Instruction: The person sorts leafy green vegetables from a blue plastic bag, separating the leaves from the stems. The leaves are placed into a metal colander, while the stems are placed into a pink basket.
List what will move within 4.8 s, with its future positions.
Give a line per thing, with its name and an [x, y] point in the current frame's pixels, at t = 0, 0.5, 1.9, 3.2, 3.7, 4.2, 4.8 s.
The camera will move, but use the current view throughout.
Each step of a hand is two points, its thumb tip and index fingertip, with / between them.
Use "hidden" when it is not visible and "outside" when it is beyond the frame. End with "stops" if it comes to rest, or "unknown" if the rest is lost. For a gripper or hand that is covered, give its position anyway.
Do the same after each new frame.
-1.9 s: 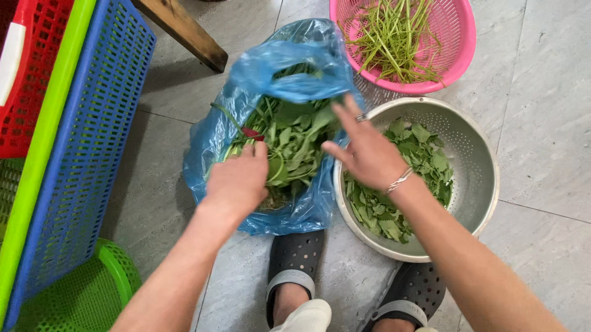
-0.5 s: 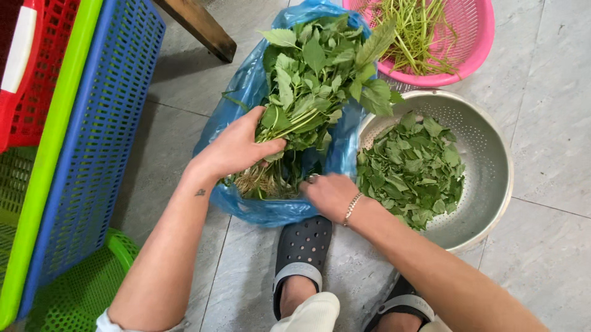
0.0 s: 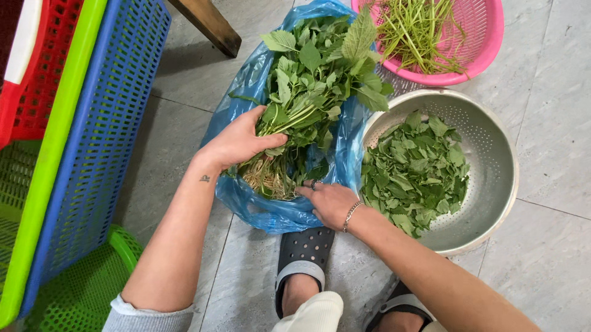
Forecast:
left hand: [286, 142]/[263, 110] [286, 145]/[260, 110] [290, 145]/[267, 113] [286, 143]/[262, 110] [276, 144]/[267, 112] [288, 143]/[267, 110] [302, 155]/[276, 123]
right hand: [316, 211]/[299, 190] [322, 197]/[326, 186] [332, 184]/[332, 157] [320, 178]/[328, 156] [321, 182]/[325, 149] [313, 195]/[326, 163] [320, 191]/[324, 180]

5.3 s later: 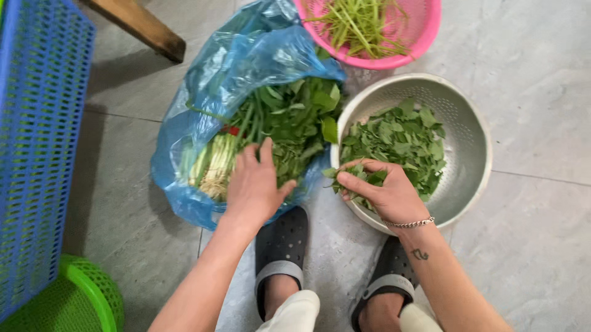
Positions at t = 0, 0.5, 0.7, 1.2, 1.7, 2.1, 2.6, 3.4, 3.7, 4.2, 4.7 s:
small handful of loose green leaves: [358, 177] [410, 194] [393, 198] [387, 197] [396, 202] [425, 208] [471, 210] [482, 173] [511, 43] [454, 136] [401, 206]
left hand: [292, 185]/[264, 140] [264, 152]/[266, 145] [231, 152]/[229, 143] [244, 203]/[234, 186] [255, 183]/[249, 174] [388, 182]/[388, 172] [436, 195]/[433, 189] [377, 202]/[365, 199] [370, 208]/[355, 204] [326, 174]/[324, 177] [282, 143]/[275, 150]
right hand: [342, 177]/[341, 171] [388, 182]/[383, 175] [374, 191]/[369, 184] [372, 187]/[367, 181] [389, 186]/[379, 184] [412, 192]/[402, 186] [444, 189]/[442, 187] [446, 154]/[449, 153] [465, 28]/[461, 28] [426, 112]/[413, 110] [372, 196]/[359, 195]

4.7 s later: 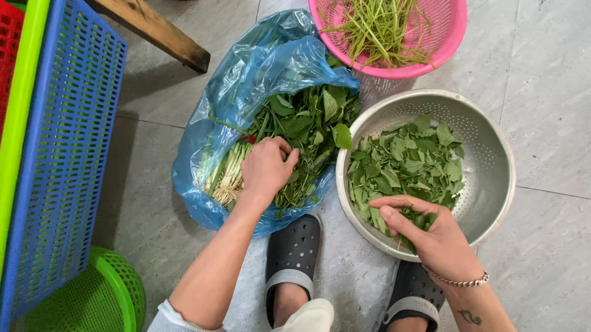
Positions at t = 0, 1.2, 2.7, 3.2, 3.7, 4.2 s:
small handful of loose green leaves: [414, 222] [414, 213] [387, 188] [403, 205] [404, 208] [368, 187]
left hand: [296, 151]/[289, 157] [373, 171]/[410, 177] [373, 168]/[388, 168] [435, 208]/[434, 203] [437, 215]/[440, 217] [403, 185]/[403, 183]
right hand: [383, 210]/[370, 208] [425, 195]/[398, 190] [484, 212]/[433, 165] [512, 194]/[464, 154] [503, 201]/[438, 166] [444, 171]/[463, 131]

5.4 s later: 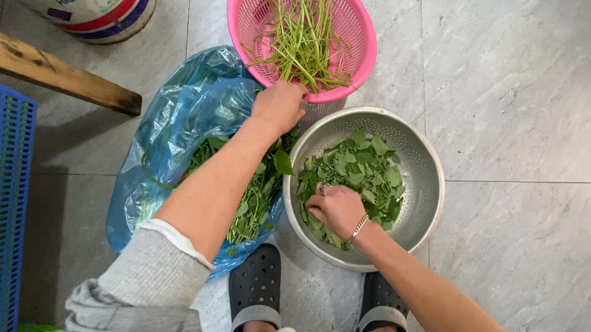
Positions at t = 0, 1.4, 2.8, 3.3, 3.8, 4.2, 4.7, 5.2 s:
small handful of loose green leaves: hidden [321, 199] [335, 207] [333, 209] [335, 211] [339, 215] [332, 218] [344, 230]
pink plastic basket: [302, 39] [317, 84] stops
left hand: [304, 114]/[305, 100] [307, 174]/[333, 166] [366, 207]/[365, 206] [363, 210]/[362, 211] [350, 198]/[354, 198] [348, 195]/[357, 197] [337, 189]/[362, 192] [363, 215]/[381, 236]
right hand: [311, 210]/[312, 208] [331, 244]/[338, 232] [381, 208]/[373, 205] [379, 212]/[378, 212] [393, 115]/[389, 96] [362, 194]/[362, 191] [389, 195]/[390, 175] [363, 208]/[355, 212]

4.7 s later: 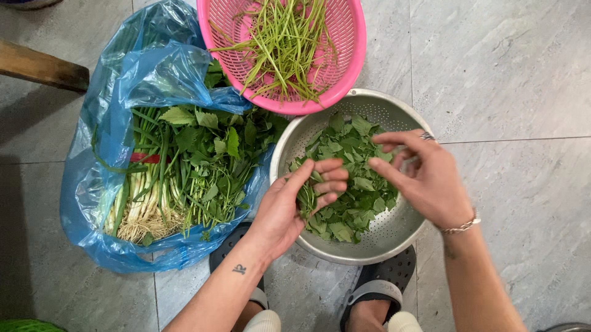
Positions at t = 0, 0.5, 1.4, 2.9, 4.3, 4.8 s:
small handful of loose green leaves: [307, 195] [319, 207] [305, 191] [299, 201] stops
left hand: [311, 162]/[340, 163] [339, 190]/[360, 210] [333, 191]/[337, 189] [299, 160]/[333, 162] [300, 161]/[331, 156] [293, 157]/[328, 148]
right hand: [370, 165]/[371, 143] [340, 182]/[332, 186] [339, 169]/[336, 173] [353, 164]/[353, 147] [338, 184]/[345, 177] [330, 191]/[337, 194]

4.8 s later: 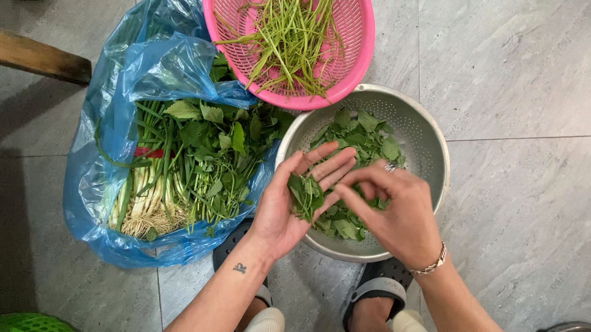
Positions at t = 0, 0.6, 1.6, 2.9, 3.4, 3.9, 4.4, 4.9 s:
small handful of loose green leaves: [306, 195] [308, 196] [316, 197] [323, 202] [324, 202] [318, 197] stops
left hand: [301, 153]/[336, 145] [305, 156]/[342, 148] [352, 193]/[352, 193] [330, 171]/[357, 182] [332, 178]/[356, 179] [316, 163]/[348, 157] [305, 158]/[350, 155] [296, 151]/[345, 145]
right hand: [338, 188]/[345, 191] [319, 203]/[323, 208] [360, 176]/[362, 180] [338, 168]/[336, 166] [343, 165]/[340, 162] [347, 50]/[352, 24] [335, 180]/[344, 175] [333, 193]/[333, 197]

